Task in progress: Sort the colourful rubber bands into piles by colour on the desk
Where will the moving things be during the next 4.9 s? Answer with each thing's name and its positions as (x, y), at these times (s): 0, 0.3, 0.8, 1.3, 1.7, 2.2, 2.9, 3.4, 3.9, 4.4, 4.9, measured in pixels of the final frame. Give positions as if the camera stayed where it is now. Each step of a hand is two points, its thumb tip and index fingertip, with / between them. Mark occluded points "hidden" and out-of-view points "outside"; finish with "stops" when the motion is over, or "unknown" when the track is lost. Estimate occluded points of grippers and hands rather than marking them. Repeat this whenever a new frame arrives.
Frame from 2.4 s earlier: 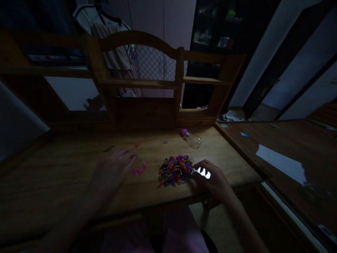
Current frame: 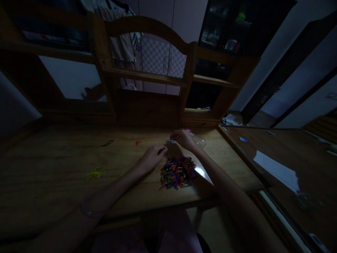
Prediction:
black rubber band: hidden hidden hidden hidden hidden hidden (178, 156) (173, 158) (145, 135) (129, 140) (112, 146)
left hand: (167, 150)/(169, 152) (173, 157)/(176, 158) (179, 173)/(180, 169) (178, 166)/(179, 164) (177, 163)/(180, 160) (178, 162)/(180, 160) (178, 158)/(180, 154) (172, 154)/(178, 156) (144, 134)/(147, 133) (115, 135)/(117, 136) (165, 149)/(168, 148)
right hand: (174, 138)/(170, 139) (180, 136)/(176, 136) (197, 166)/(194, 164) (188, 175)/(184, 168) (194, 166)/(194, 166) (183, 172)/(178, 169) (191, 164)/(190, 165) (176, 159)/(172, 155) (192, 158)/(190, 156) (192, 161)/(189, 160) (198, 164)/(194, 159)

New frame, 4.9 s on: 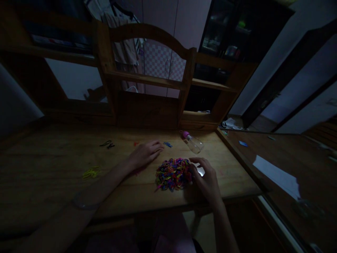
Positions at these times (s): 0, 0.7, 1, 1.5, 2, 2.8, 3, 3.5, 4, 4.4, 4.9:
orange rubber band: hidden hidden hidden (174, 164) (170, 156) (137, 136) (136, 143) stops
black rubber band: hidden hidden hidden (173, 163) (169, 155) (105, 156) (121, 154) (111, 143) stops
left hand: (162, 150)/(165, 149) (161, 150)/(163, 151) (162, 151)/(164, 151) (174, 170)/(177, 162) (150, 154)/(154, 153) (88, 174)/(102, 167) (119, 156)/(121, 158) (110, 144)/(113, 141) (111, 145)/(112, 146) (155, 169)/(159, 166) (159, 169)/(163, 165)
right hand: (194, 166)/(191, 161) (193, 167)/(188, 163) (193, 164)/(190, 163) (174, 165)/(175, 165) (173, 158)/(171, 157) (135, 132)/(133, 131) (166, 140)/(164, 141) (209, 169)/(206, 169) (203, 164)/(199, 163) (197, 165)/(194, 163) (194, 167)/(191, 165)

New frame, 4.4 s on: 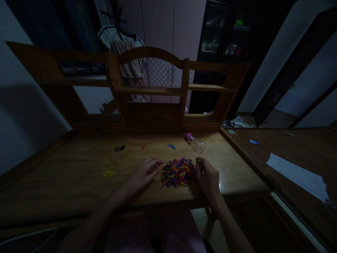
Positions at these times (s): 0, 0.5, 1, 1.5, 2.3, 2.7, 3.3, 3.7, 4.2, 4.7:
red rubber band: hidden hidden hidden hidden (173, 164) (173, 161) (147, 149) stops
left hand: (159, 168)/(163, 165) (164, 168)/(167, 165) (163, 169)/(164, 164) (177, 175)/(182, 173) (175, 168)/(177, 170) (174, 165)/(173, 163) (150, 152)/(150, 150) (145, 143)/(145, 141) (164, 169)/(168, 167) (167, 166)/(172, 164)
right hand: (198, 163)/(195, 162) (195, 166)/(193, 164) (198, 164)/(196, 164) (198, 164)/(195, 165) (198, 164)/(195, 165) (196, 164)/(193, 164) (192, 162)/(188, 160) (194, 163)/(191, 163) (195, 163)/(192, 163) (187, 170)/(184, 166)

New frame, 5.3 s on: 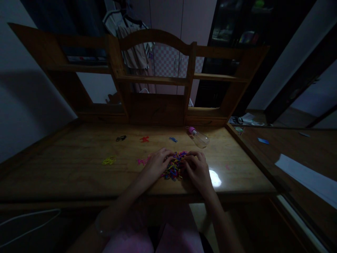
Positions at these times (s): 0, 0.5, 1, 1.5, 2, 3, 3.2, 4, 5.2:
yellow rubber band: hidden hidden hidden hidden hidden hidden hidden (173, 152) (112, 161)
left hand: (173, 157)/(176, 157) (176, 161)/(178, 161) (173, 155)/(175, 155) (176, 156)/(173, 154) (175, 157)/(176, 156) (178, 166)/(182, 167) (179, 165)/(181, 166) (174, 151)/(172, 148) (106, 155)/(106, 152)

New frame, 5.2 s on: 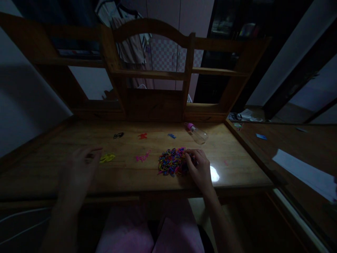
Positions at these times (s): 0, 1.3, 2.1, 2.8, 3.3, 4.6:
black rubber band: hidden hidden hidden (165, 153) (165, 151) (129, 135)
left hand: (103, 152)/(103, 149) (163, 151)/(168, 149) (166, 156)/(165, 148) (164, 157)/(166, 156) (165, 156)/(165, 155) (129, 137)/(128, 136)

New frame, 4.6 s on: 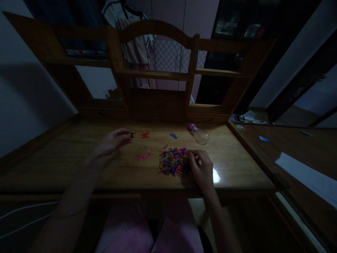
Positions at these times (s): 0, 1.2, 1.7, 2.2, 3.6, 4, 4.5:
black rubber band: (132, 134) (122, 134) stops
black rubber band: (165, 146) (166, 144) (137, 132) hidden (126, 136) stops
left hand: (132, 136)/(131, 135) (168, 146)/(168, 146) (138, 134)/(137, 134) unknown

